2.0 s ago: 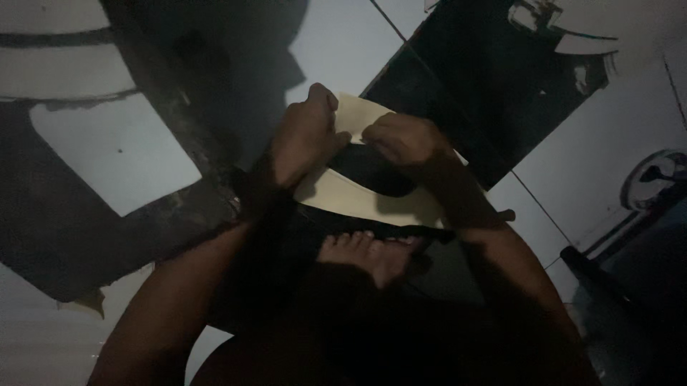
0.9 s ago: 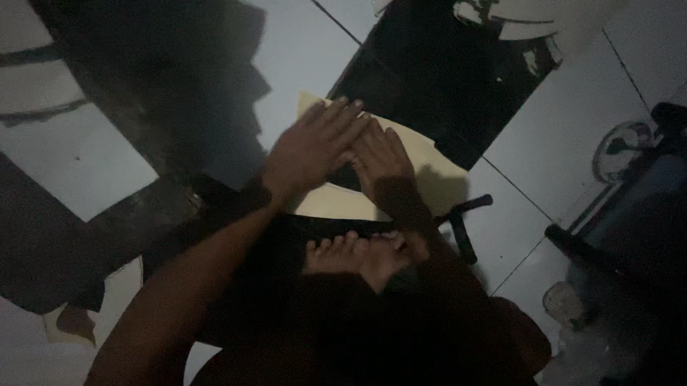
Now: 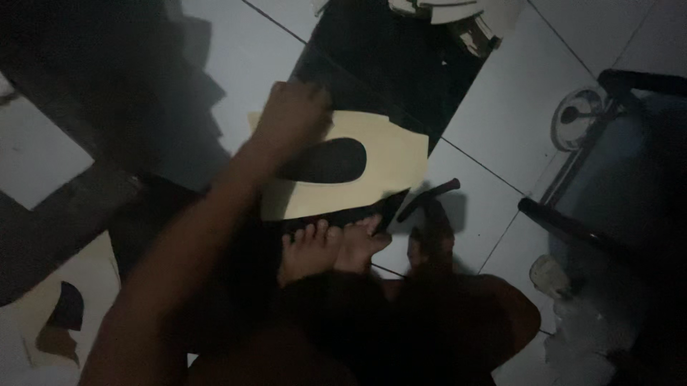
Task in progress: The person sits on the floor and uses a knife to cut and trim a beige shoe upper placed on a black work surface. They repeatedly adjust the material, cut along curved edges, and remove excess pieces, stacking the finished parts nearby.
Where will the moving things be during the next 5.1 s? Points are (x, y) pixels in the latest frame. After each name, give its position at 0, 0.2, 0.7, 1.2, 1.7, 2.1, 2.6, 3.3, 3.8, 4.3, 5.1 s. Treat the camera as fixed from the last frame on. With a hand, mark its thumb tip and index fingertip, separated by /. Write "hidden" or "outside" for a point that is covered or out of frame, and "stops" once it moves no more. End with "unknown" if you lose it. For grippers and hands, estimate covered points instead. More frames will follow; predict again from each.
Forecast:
beige U-shaped shoe upper: (381, 161) (379, 111) (347, 69) (350, 76) (352, 77) (348, 74) (339, 73) (352, 71) (347, 72) (389, 119) (385, 118)
small dark hammer: (432, 204) (436, 205) (387, 185) (380, 135) (367, 198) (379, 133) (373, 144) (382, 204) (393, 207) (444, 229) (412, 170)
left hand: (327, 126)/(319, 110) (310, 105)/(298, 108) (330, 211)/(348, 190) (326, 214)/(340, 193) (329, 217)/(343, 195) (330, 214)/(336, 201) (339, 197)/(345, 184) (340, 199)/(346, 188) (348, 192)/(344, 171) (317, 176)/(310, 174) (351, 195)/(363, 167)
right hand: (421, 207)/(432, 188) (424, 208)/(431, 192) (374, 182)/(366, 171) (369, 131)/(373, 128) (363, 202)/(356, 187) (377, 129)/(377, 121) (373, 140)/(377, 136) (380, 208)/(372, 191) (378, 203)/(373, 190) (400, 193)/(400, 180) (399, 163)/(394, 154)

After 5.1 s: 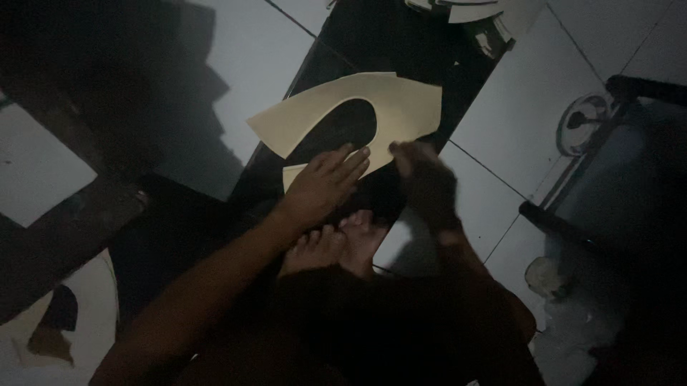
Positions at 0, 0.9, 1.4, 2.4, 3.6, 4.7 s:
beige U-shaped shoe upper: (388, 110) (376, 151) (374, 150) (340, 186) (338, 174) (342, 206)
small dark hammer: (421, 163) (396, 141) (384, 134) (372, 186) (377, 8) (377, 204)
left hand: (352, 189)/(364, 160) (329, 207)/(346, 170) (340, 209)/(343, 174) (312, 172)/(316, 156) (358, 151)/(360, 78) (332, 213)/(345, 192)
right hand: (401, 157)/(396, 147) (384, 137)/(383, 129) (377, 130)/(378, 124) (374, 184)/(367, 164) (357, 41)/(360, 36) (357, 217)/(359, 190)

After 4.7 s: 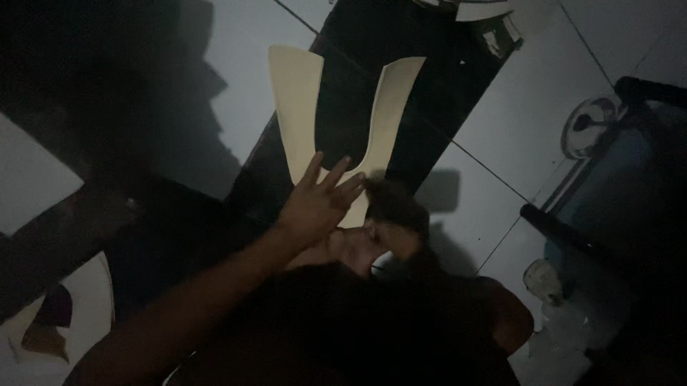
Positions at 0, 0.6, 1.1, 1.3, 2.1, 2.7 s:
beige U-shaped shoe upper: (352, 204) (346, 183) (362, 180) (357, 181) (407, 145) (422, 71)
small dark hammer: (395, 204) (468, 237) (469, 246) (473, 265) stops
left hand: (341, 211)/(355, 189) (302, 217)/(311, 192) (341, 191)/(345, 167) (328, 192)/(340, 172) (365, 154)/(354, 168) (321, 140)/(332, 142)
right hand: (366, 215)/(369, 188) (392, 206)/(394, 192) (426, 219)/(430, 201) (400, 195)/(397, 170) (452, 207)/(450, 190) (508, 143)/(519, 118)

